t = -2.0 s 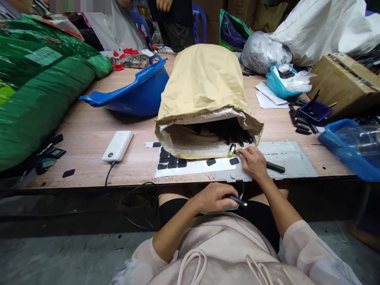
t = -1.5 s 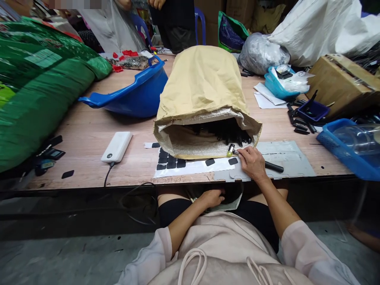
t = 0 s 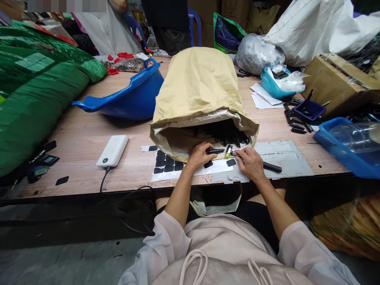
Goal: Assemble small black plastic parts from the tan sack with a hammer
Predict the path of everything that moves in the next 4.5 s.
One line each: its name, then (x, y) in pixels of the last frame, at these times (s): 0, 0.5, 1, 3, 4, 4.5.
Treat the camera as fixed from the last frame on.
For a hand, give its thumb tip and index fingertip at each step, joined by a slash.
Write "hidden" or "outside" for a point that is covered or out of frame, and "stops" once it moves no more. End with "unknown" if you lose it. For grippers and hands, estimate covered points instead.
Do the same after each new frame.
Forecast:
small hammer with yellow tip and black handle: (254, 160) (247, 164) (237, 165) (253, 160) (254, 159) (240, 163)
right hand: (237, 156)/(235, 151) (234, 154)/(228, 145) (224, 156)/(217, 148) (238, 154)/(233, 149) (239, 153)/(234, 148) (226, 154)/(219, 147)

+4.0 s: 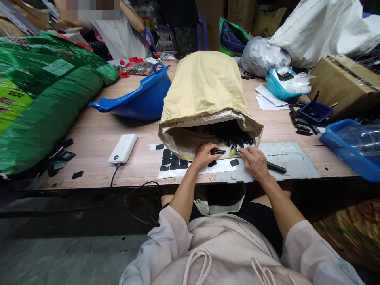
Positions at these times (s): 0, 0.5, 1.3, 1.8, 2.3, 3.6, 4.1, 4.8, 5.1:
small hammer with yellow tip and black handle: (258, 161) (244, 164) (255, 163) (258, 162) (257, 161) (256, 161) (248, 167) (248, 167) (257, 161)
slim black plastic part: (217, 152) (219, 152) (219, 153) (239, 215) hidden hidden hidden hidden hidden
left hand: (220, 155)/(220, 151) (222, 157)/(222, 154) (221, 157)/(222, 153) (241, 219)/(242, 212) (228, 207)/(230, 203) (219, 157)/(220, 154) stops
right hand: (243, 154)/(238, 149) (230, 155)/(223, 147) (241, 153)/(235, 146) (241, 156)/(237, 152) (241, 156)/(236, 152) (241, 155)/(237, 152) (233, 157)/(227, 149) (234, 158)/(227, 150) (241, 154)/(234, 150)

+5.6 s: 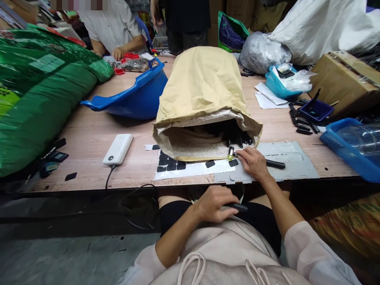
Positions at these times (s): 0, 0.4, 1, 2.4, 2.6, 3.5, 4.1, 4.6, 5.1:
small hammer with yellow tip and black handle: (256, 159) (257, 160) (256, 160) (256, 160) (249, 160) (247, 165) (255, 159) stops
slim black plastic part: hidden hidden hidden (217, 153) (217, 152) (217, 152) (217, 152) (224, 200) hidden
left hand: (236, 208)/(236, 202) (220, 196)/(222, 191) (229, 140)/(227, 144) (217, 156)/(218, 151) (218, 156)/(219, 151) (218, 155)/(219, 152) (218, 153)/(218, 151) (222, 200)/(223, 196) (220, 198)/(223, 192)
right hand: (239, 155)/(235, 152) (239, 155)/(235, 153) (239, 156)/(235, 153) (241, 154)/(235, 150) (234, 153)/(227, 146) (231, 156)/(224, 150) (240, 153)/(234, 148) stops

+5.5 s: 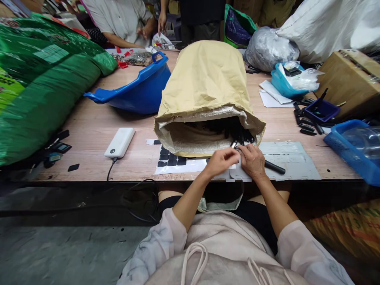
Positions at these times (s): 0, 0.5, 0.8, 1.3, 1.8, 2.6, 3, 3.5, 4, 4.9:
small hammer with yellow tip and black handle: (258, 158) (258, 158) (258, 159) (258, 159) (246, 162) (248, 164) (252, 160) (258, 159) stops
slim black plastic part: hidden hidden (214, 143) (220, 149) (220, 150) (220, 151) (221, 150) (221, 152) hidden hidden
left hand: (239, 156)/(240, 160) (221, 134)/(218, 132) (211, 146)/(211, 144) (219, 152)/(219, 148) (221, 154)/(220, 149) (220, 154)/(221, 150) (220, 154)/(220, 150) (221, 156)/(221, 155) (219, 193)/(221, 189) (223, 137)/(222, 135)
right hand: (241, 151)/(237, 146) (241, 151)/(238, 146) (241, 151)/(237, 146) (243, 149)/(239, 144) (231, 150)/(225, 143) (233, 152)/(227, 145) (237, 149)/(231, 143) (241, 150)/(238, 146) stops

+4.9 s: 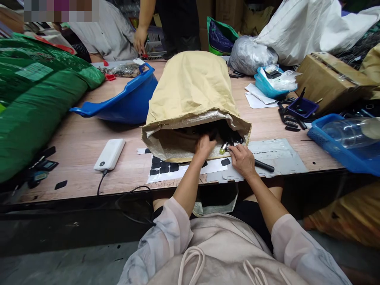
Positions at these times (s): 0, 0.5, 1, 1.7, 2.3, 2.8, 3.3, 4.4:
small hammer with yellow tip and black handle: (248, 158) (249, 157) (237, 160) (238, 162) (247, 157) stops
slim black plastic part: hidden (211, 151) (212, 152) (211, 152) (213, 154) (229, 200) hidden hidden
left hand: (214, 140)/(213, 138) (212, 154)/(213, 149) (213, 155)/(213, 151) (213, 154)/(213, 151) (213, 157)/(213, 154) (228, 202)/(228, 198) (220, 207)/(223, 202) (201, 146)/(199, 146)
right hand: (232, 152)/(228, 147) (233, 151)/(229, 146) (222, 151)/(216, 146) (223, 154)/(216, 149) (230, 149)/(225, 144) stops

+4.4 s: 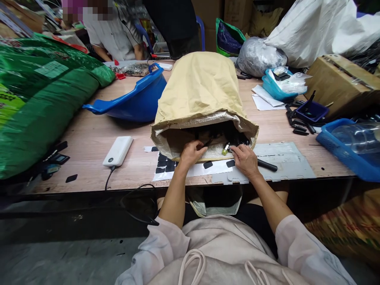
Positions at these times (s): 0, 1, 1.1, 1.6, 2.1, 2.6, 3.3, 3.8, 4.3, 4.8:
small hammer with yellow tip and black handle: (251, 158) (241, 163) (239, 163) (242, 165) (249, 157) stops
slim black plastic part: (205, 145) (214, 152) (213, 152) (215, 152) (216, 153) (216, 158) (226, 202) hidden hidden hidden
left hand: (206, 147)/(204, 147) (215, 155)/(215, 152) (216, 155)/(215, 153) (216, 155)/(216, 151) (216, 156)/(216, 153) (217, 160)/(215, 159) (225, 206)/(227, 202) (222, 155)/(223, 154) (199, 134)/(198, 132) (212, 154)/(213, 148)
right hand: (234, 152)/(230, 148) (224, 153)/(219, 148) (223, 153)/(217, 148) (227, 154)/(221, 148) (233, 148)/(229, 144) stops

